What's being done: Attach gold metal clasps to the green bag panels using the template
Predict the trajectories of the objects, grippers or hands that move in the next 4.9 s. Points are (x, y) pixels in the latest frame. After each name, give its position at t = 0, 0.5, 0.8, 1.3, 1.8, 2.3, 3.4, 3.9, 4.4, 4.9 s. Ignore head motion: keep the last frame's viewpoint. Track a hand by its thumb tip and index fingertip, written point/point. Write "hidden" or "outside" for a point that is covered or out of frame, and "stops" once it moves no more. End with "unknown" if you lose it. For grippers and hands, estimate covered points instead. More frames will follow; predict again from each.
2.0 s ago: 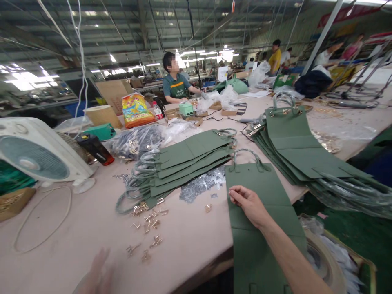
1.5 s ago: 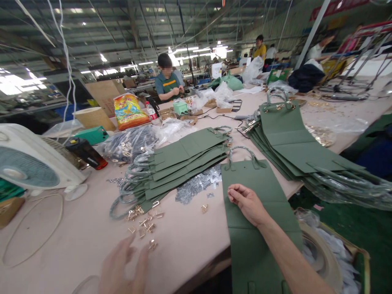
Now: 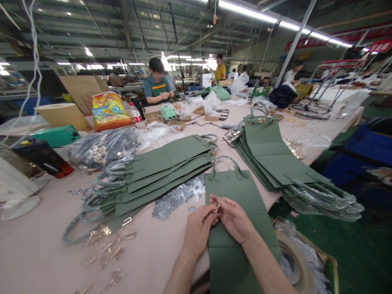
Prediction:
gold twist-lock clasp: (217, 209) (220, 211) (217, 208) (233, 209) (235, 207) (235, 201) (233, 208) (234, 209) (233, 210) (237, 215)
left hand: (216, 213)/(222, 211) (218, 216)/(223, 214) (218, 213)/(221, 213) (234, 214)/(234, 214) (239, 211)/(239, 210) (234, 212)/(225, 198) (234, 209)/(236, 199) (234, 212)/(234, 204) (233, 209)/(234, 206) (235, 215)/(236, 211)
right hand: (222, 203)/(219, 204) (222, 207)/(218, 201) (228, 204)/(221, 203) (238, 207)/(230, 207) (243, 204)/(233, 204) (239, 197)/(235, 199) (240, 212)/(236, 206) (239, 207)/(237, 212) (241, 214)/(237, 213) (243, 210)/(239, 216)

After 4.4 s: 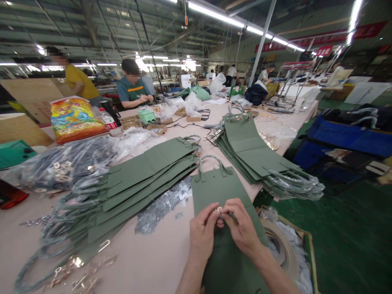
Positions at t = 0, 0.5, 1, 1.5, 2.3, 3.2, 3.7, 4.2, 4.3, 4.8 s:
left hand: (218, 210)/(219, 206) (220, 216)/(222, 211) (219, 215)/(220, 207) (216, 212)/(221, 213) (217, 213)/(221, 214) (222, 216)/(223, 211) (222, 217)/(221, 213) (220, 216)/(220, 213) (220, 217)/(219, 214) (228, 218)/(225, 211)

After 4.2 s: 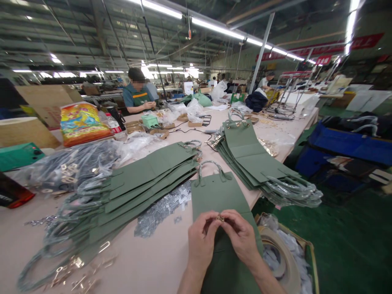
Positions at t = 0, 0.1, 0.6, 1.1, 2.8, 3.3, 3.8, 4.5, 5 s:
green bag panel with handle: (224, 234) (224, 234) (224, 234) (214, 223) (206, 225) (207, 227) (208, 228) (197, 247) (201, 254)
gold twist-lock clasp: (220, 219) (220, 220) (221, 217) hidden (209, 191) hidden hidden (201, 201) (203, 204)
left hand: (217, 220)/(218, 218) (217, 221)/(217, 218) (225, 222)/(222, 215) (202, 194)/(191, 186) (196, 212)/(198, 203) unknown
right hand: (222, 223)/(220, 219) (222, 224)/(220, 219) (228, 221)/(225, 219) (220, 195)/(219, 190) (215, 195)/(208, 191) (212, 195)/(205, 192) (211, 198)/(202, 194) (212, 200)/(211, 191) (111, 268)/(100, 279)

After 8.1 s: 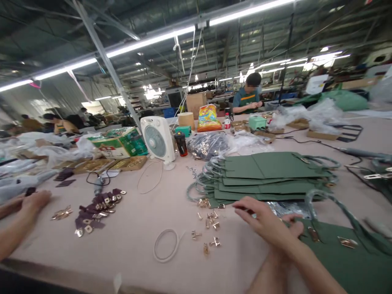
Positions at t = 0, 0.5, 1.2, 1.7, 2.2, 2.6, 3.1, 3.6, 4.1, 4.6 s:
gold twist-lock clasp: hidden hidden (350, 241) hidden hidden hidden hidden hidden outside hidden
gold pronged bracket: hidden hidden outside outside (391, 248) (382, 244) (377, 243) (368, 240) hidden hidden
right hand: (237, 207)/(236, 207) (225, 211)/(222, 210) outside outside (388, 249)/(379, 248) (390, 247)/(381, 246) (383, 246)/(376, 246) (375, 245)/(366, 240) outside outside

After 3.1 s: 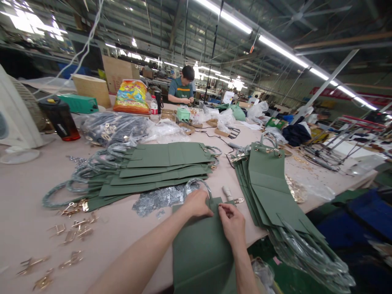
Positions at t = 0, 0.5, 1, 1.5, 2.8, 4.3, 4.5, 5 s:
green bag panel with handle: (202, 252) (202, 249) (210, 250) outside (199, 284) (190, 267) (189, 265) (189, 262)
left hand: (213, 216)/(206, 204) (212, 215)/(208, 202) (217, 201)/(213, 202) (247, 245)/(243, 256) (152, 211)/(171, 207) (209, 221)/(205, 215) (209, 220)/(206, 215) (207, 218)/(206, 216)
right hand: (220, 206)/(220, 207) (218, 207)/(217, 204) (251, 222)/(246, 210) (256, 255)/(235, 236) (222, 229)/(219, 203) (214, 223)/(211, 216) stops

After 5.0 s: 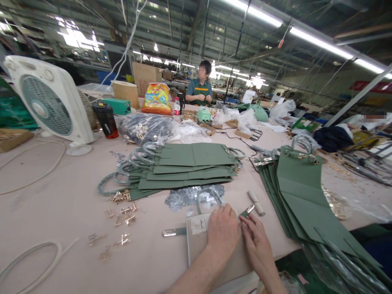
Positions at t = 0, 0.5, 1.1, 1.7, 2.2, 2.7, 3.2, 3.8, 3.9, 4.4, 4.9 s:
small silver backing plate: hidden hidden hidden (252, 194) (237, 217) (235, 216) (234, 214) (237, 219) (237, 219) hidden hidden
left hand: (237, 221)/(235, 218) (236, 231)/(234, 214) (239, 234)/(232, 217) (240, 230)/(234, 216) (240, 228)/(234, 215) (240, 227)/(234, 215) (239, 227)/(234, 215) (239, 231)/(233, 216) (238, 231)/(233, 217) (239, 232)/(234, 216) (238, 235)/(233, 217)
right hand: (245, 227)/(239, 219) (224, 204)/(219, 202) (213, 201)/(211, 202) (249, 201)/(247, 197) (240, 216)/(237, 215) (238, 216)/(235, 215) (235, 215)/(234, 213) (238, 199)/(234, 197) (231, 196)/(228, 191) (225, 195)/(225, 194) (244, 205)/(241, 201)

